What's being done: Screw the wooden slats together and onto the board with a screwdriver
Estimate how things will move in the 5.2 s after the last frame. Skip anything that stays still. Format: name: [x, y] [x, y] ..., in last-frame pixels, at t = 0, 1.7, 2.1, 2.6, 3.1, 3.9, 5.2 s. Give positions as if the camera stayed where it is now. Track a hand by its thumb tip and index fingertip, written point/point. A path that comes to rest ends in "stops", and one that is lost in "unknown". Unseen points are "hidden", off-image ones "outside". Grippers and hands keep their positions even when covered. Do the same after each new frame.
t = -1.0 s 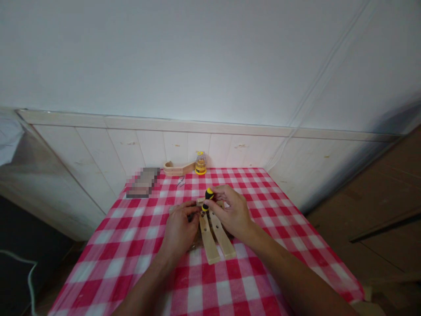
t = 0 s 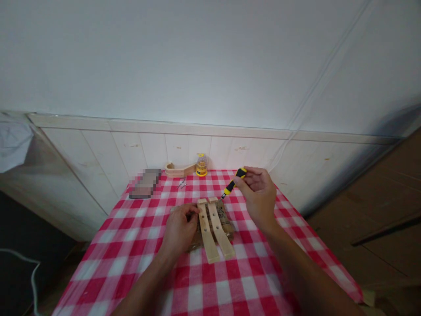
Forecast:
yellow and black screwdriver: [233, 183] [237, 211] [237, 213] [238, 213] [240, 214] [246, 213] [240, 211]
brown board with two slats screwed on: [203, 227] [207, 209] [205, 207] [206, 209] [212, 210] [217, 202] [203, 203]
left hand: [196, 212]/[201, 213] [207, 211]/[210, 202] [212, 197]/[214, 195] [206, 201]/[211, 199] [213, 200]/[209, 193] [214, 205]/[207, 187] [200, 195]/[204, 192]
right hand: [234, 179]/[243, 171] [229, 185]/[226, 181] [229, 185]/[226, 181] [229, 185]/[226, 180] [228, 189]/[227, 191] [237, 185]/[231, 189] [228, 188]/[223, 187]

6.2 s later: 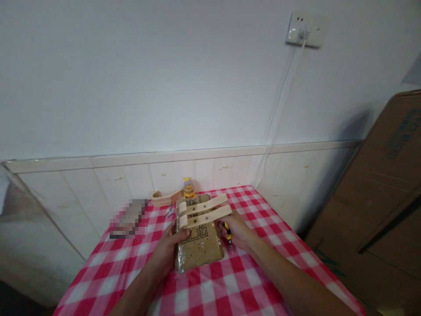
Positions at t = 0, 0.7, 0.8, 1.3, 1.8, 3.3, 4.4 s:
yellow and black screwdriver: [228, 234] [228, 235] [231, 227] [229, 218] [230, 217] [229, 214] [231, 219]
brown board with two slats screwed on: [198, 233] [197, 233] [195, 230] [191, 226] [191, 227] [192, 236] [189, 240]
left hand: [192, 232]/[192, 215] [193, 223]/[185, 211] [192, 223]/[185, 211] [187, 222]/[179, 208] [189, 221]/[182, 207] [189, 225]/[191, 221] [186, 229]/[189, 213]
right hand: [213, 215]/[218, 221] [213, 216]/[217, 217] [218, 215]/[218, 210] [216, 206]/[219, 212] [216, 205]/[218, 213] [216, 210]/[216, 204] [223, 206]/[217, 204]

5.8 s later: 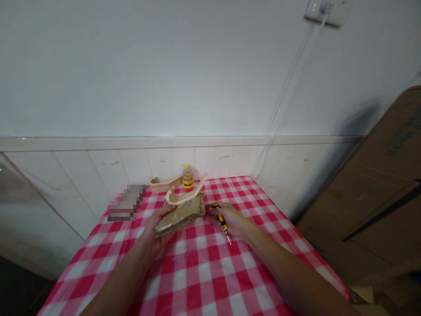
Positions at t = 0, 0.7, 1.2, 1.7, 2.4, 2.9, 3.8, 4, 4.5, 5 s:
yellow and black screwdriver: [223, 224] [223, 224] [222, 222] [220, 203] [236, 211] [236, 214] [231, 208] [230, 208] [230, 201] [231, 199]
brown board with two slats screwed on: [182, 215] [185, 215] [188, 215] [187, 233] [188, 239] [197, 227] [198, 226] [195, 227] [199, 227] [199, 227]
right hand: [208, 210]/[206, 209] [208, 210]/[205, 209] [207, 210]/[203, 207] [214, 203]/[208, 204] [227, 203]/[225, 198] [223, 206]/[219, 202] [224, 192]/[222, 193] stops

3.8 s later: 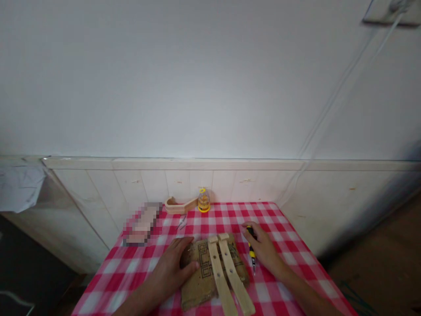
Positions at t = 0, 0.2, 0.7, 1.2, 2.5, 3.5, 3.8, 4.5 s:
yellow and black screwdriver: [252, 249] [251, 249] [250, 239] [252, 237] [248, 240] [248, 246] stops
curved wooden slat: [180, 209] [180, 209] [180, 209] [184, 208] [196, 239] [223, 293] [230, 289] [226, 306]
left hand: [194, 261]/[194, 239] [193, 266]/[193, 257] [181, 230]/[177, 241] [173, 208]/[178, 204] [184, 254]/[188, 254] [207, 309]/[218, 294] outside [201, 309]/[204, 276]
right hand: [244, 227]/[242, 227] [244, 229]/[243, 227] [244, 231]/[240, 229] [244, 230]/[240, 229] [244, 241]/[241, 236] [244, 282]/[241, 274] [259, 286]/[259, 282] [252, 304]/[253, 300]

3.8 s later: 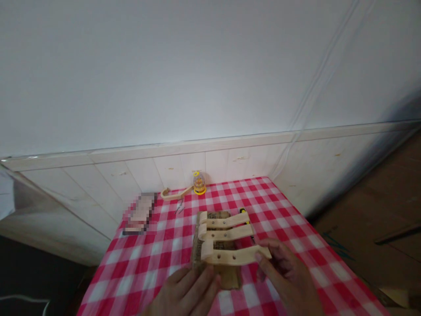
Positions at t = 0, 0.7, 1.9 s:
curved wooden slat: [231, 257] [228, 270] [229, 278]
left hand: [206, 300]/[218, 286] [206, 277]/[206, 250] [205, 296]/[200, 276]
right hand: [257, 250]/[257, 247] [252, 266]/[252, 262] [247, 270]/[243, 277]

